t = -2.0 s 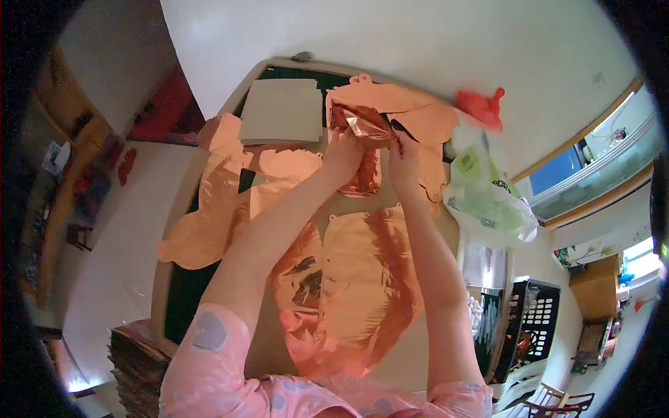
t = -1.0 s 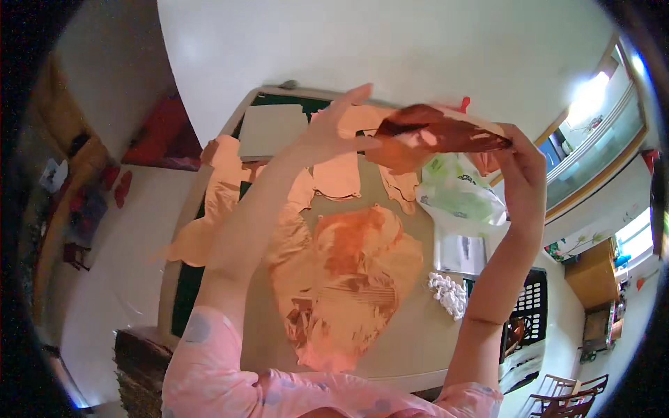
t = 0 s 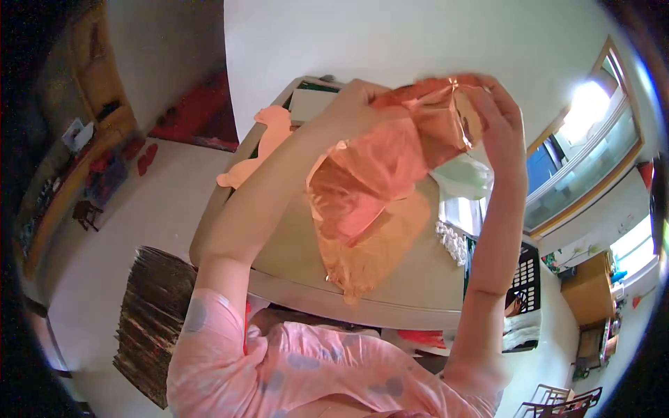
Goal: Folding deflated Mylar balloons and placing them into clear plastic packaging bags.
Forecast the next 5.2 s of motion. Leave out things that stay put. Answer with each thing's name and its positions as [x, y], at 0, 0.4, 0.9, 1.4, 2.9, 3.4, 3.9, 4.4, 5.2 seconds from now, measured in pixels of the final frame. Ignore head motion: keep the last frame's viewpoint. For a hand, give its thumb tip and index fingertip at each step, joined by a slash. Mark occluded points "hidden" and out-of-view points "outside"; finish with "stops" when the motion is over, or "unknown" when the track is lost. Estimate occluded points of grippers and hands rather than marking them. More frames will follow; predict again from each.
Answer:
rose-gold foil letter balloon: [392, 152] [405, 140] [376, 213] [372, 222] [381, 219] [383, 218] [383, 215] [381, 212] [386, 210]
left hand: [407, 109]/[404, 104] [400, 125]/[398, 115] [350, 253]/[360, 246] [334, 247]/[342, 236] [366, 258]/[373, 241] [372, 246]/[377, 227] [370, 246]/[374, 227] [373, 249]/[374, 229] [378, 222]/[381, 205]
right hand: [475, 90]/[463, 76] [388, 194]/[387, 183] [408, 192]/[403, 176] [403, 232]/[405, 215] [400, 238]/[399, 225] [400, 236]/[399, 225] [406, 231]/[411, 232] [404, 235]/[405, 227] [378, 243]/[381, 227]

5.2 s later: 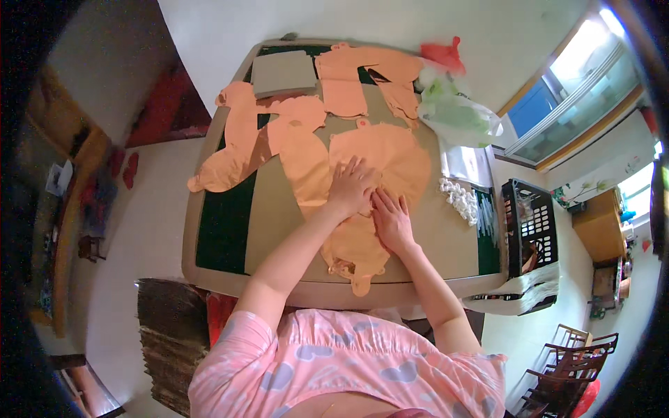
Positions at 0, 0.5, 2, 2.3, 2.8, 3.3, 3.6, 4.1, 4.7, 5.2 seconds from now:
rose-gold foil letter balloon: [378, 172] [373, 165] [368, 183] [369, 184] [368, 185] [370, 186] [360, 176] [364, 129] stops
rose-gold V-shaped foil balloon: [309, 180] [309, 180] [309, 180] [309, 180] [309, 180] [349, 220] [352, 223] [356, 216] [356, 218] [351, 232]
left hand: [371, 188]/[372, 168] [367, 189]/[366, 168] [372, 189]/[366, 164] [371, 188]/[366, 164] [371, 189]/[364, 164] [371, 188]/[365, 163] [369, 189]/[364, 164] [372, 183]/[367, 160] [344, 171]/[342, 153] [369, 206]/[369, 190]
right hand: [375, 212]/[376, 194] [405, 142]/[417, 135] [395, 172]/[393, 155] [384, 176]/[378, 162] [388, 182]/[380, 164] [414, 171]/[425, 168] [406, 153]/[402, 151] [382, 189]/[382, 169] [381, 193]/[377, 176] [382, 192]/[377, 176]

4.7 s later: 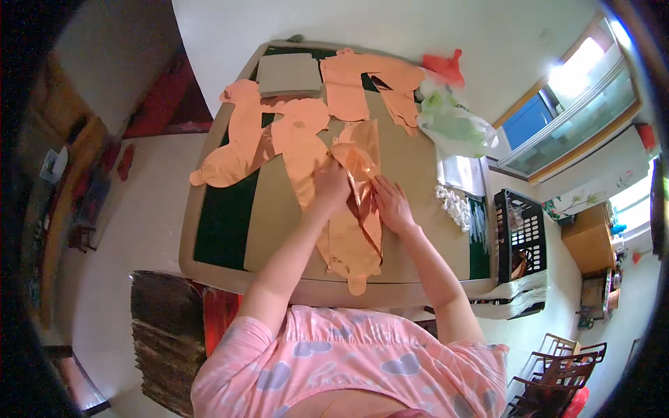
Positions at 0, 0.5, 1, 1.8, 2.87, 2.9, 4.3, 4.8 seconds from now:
rose-gold V-shaped foil balloon: [351, 219] [347, 231] [348, 235] [350, 228] [346, 221] [346, 220] [340, 215] [347, 214]
left hand: [340, 173]/[338, 155] [363, 208]/[364, 192] [363, 209]/[364, 194] [363, 211]/[365, 193] [365, 178]/[365, 157] [365, 178]/[366, 157] [330, 150]/[318, 145] [343, 141]/[330, 134]
right hand: [375, 196]/[371, 179] [375, 194]/[372, 179] [394, 258]/[378, 245] [377, 192]/[373, 176] [377, 167]/[373, 155] [377, 163]/[372, 152] [376, 209]/[368, 196] [376, 213]/[370, 197]

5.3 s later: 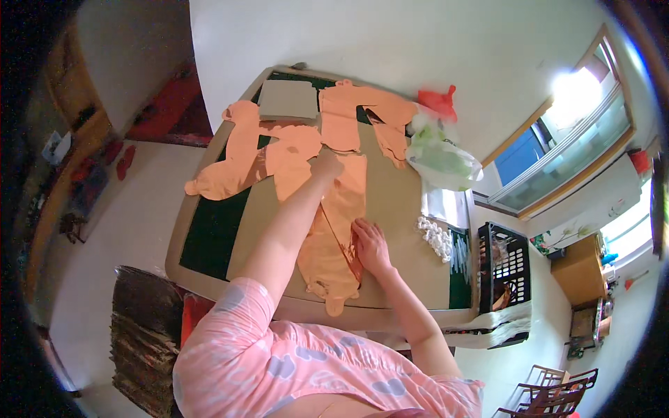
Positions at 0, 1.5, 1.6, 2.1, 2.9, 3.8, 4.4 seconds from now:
left hand: [341, 165]/[329, 155] [349, 204]/[349, 191] [349, 203]/[348, 191] [289, 185]/[274, 173] [317, 217]/[317, 208] [293, 177]/[285, 180] [344, 193]/[341, 185]
right hand: [358, 240]/[354, 225] [359, 236]/[354, 222] [362, 223]/[359, 211] [357, 212]/[357, 201] stops

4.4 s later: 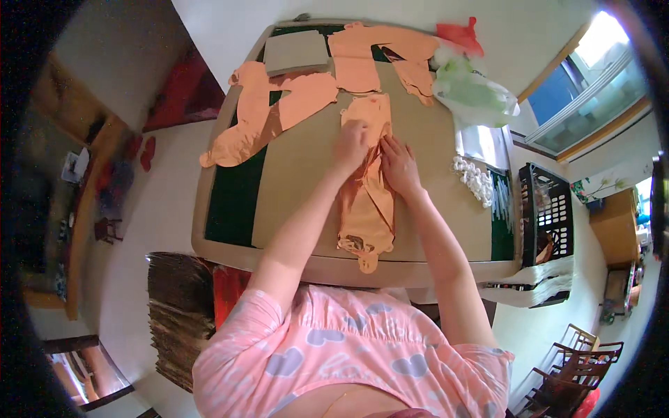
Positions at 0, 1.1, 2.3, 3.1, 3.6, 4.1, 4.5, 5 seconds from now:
rose-gold V-shaped foil balloon: [367, 190] [366, 187] [365, 182] [364, 172] [363, 173] [371, 175] [364, 145] [363, 140]
gray cardboard backing sheet: [296, 50] [296, 50] [296, 50] [290, 50] [292, 47] [324, 170] [374, 195] [364, 187]
left hand: [369, 136]/[365, 128] [357, 155]/[348, 134] [335, 208]/[334, 173] [298, 80]/[298, 69] [291, 66]/[292, 64] [315, 195]/[320, 189] [364, 221]/[369, 198] [357, 208]/[358, 186]

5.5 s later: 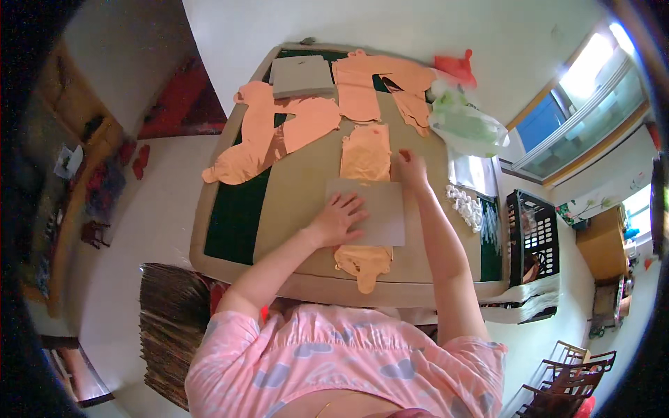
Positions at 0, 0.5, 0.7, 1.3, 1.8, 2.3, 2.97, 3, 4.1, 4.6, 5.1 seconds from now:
rose-gold V-shaped foil balloon: [365, 169] [364, 169] [365, 179] [365, 215] [364, 171] [364, 171] [366, 168] [366, 169] [362, 227] [364, 228] [367, 225]
gray cardboard backing sheet: [365, 212] [365, 215] [365, 215] [365, 215] [364, 213] [362, 210] [356, 210] [355, 212] [332, 225] [332, 225] hidden
left hand: [361, 233]/[365, 213] [359, 236]/[365, 214] [360, 235]/[367, 213] [361, 235]/[367, 211] [361, 235]/[365, 214] [358, 231]/[359, 205] [359, 232]/[360, 208] [359, 233]/[360, 208] [335, 218]/[336, 194] [352, 203]/[348, 182] [351, 207]/[347, 186]
right hand: [392, 155]/[397, 153] [383, 156]/[385, 152] [393, 185]/[392, 176] [397, 210]/[394, 204] [403, 173]/[403, 166] [385, 195]/[385, 182] [391, 161]/[393, 158] [393, 164]/[394, 160] [362, 199]/[361, 182] [361, 200]/[359, 185] [385, 196]/[384, 181]

